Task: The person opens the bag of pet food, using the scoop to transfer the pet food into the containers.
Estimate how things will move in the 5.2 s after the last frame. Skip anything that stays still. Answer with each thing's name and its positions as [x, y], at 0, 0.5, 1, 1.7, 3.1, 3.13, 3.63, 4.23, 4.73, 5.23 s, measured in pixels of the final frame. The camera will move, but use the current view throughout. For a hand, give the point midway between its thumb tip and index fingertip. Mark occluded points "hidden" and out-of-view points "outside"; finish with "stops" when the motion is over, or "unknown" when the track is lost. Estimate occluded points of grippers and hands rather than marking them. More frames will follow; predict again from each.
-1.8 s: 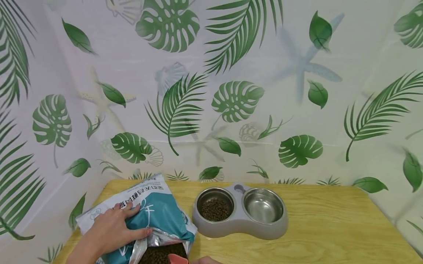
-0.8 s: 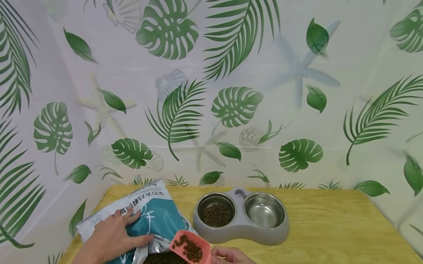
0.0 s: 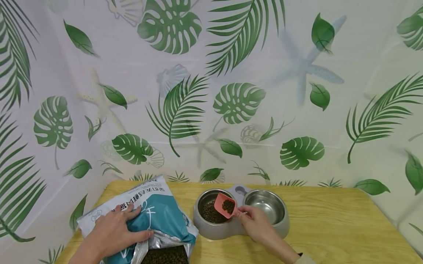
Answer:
pink plastic scoop: [227, 206] [225, 202] [226, 198] [213, 219] hidden hidden hidden [184, 248] [213, 212] [228, 203]
right hand: [238, 206] [235, 205] [236, 204] [233, 221] unknown

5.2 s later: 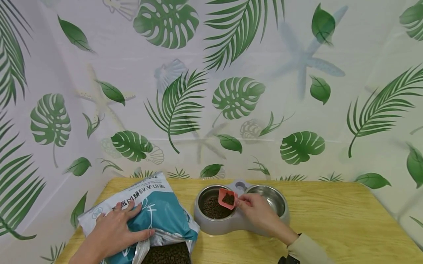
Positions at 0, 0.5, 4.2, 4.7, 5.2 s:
pink plastic scoop: [228, 199] [221, 201] hidden [202, 218] [228, 198]

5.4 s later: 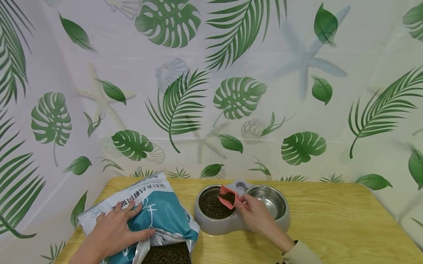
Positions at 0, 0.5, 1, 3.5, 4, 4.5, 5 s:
pink plastic scoop: [229, 197] [227, 197] [227, 193] hidden hidden hidden [208, 219]

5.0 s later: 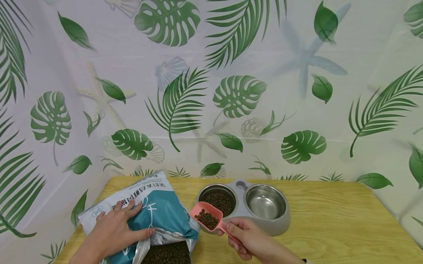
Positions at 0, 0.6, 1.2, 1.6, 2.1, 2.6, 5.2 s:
pink plastic scoop: [208, 218] [227, 198] [223, 200] [227, 198] [227, 194] [219, 202] hidden
right hand: [226, 222] [239, 200] [234, 204] [238, 202] [239, 199] [237, 207] unknown

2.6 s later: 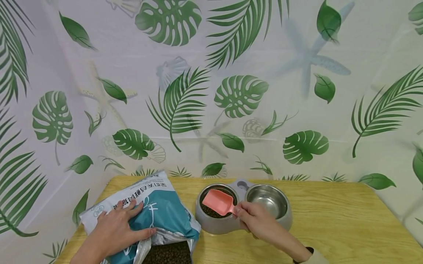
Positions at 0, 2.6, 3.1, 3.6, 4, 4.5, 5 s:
pink plastic scoop: [220, 202] hidden hidden hidden [194, 232] [226, 201] [228, 197]

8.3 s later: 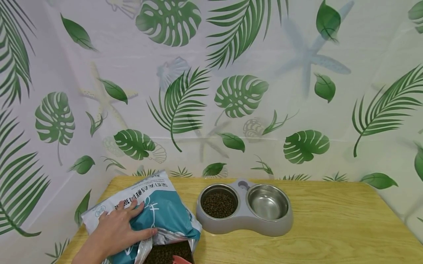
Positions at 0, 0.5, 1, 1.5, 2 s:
pink plastic scoop: hidden hidden [190, 244] [218, 208] [231, 197]

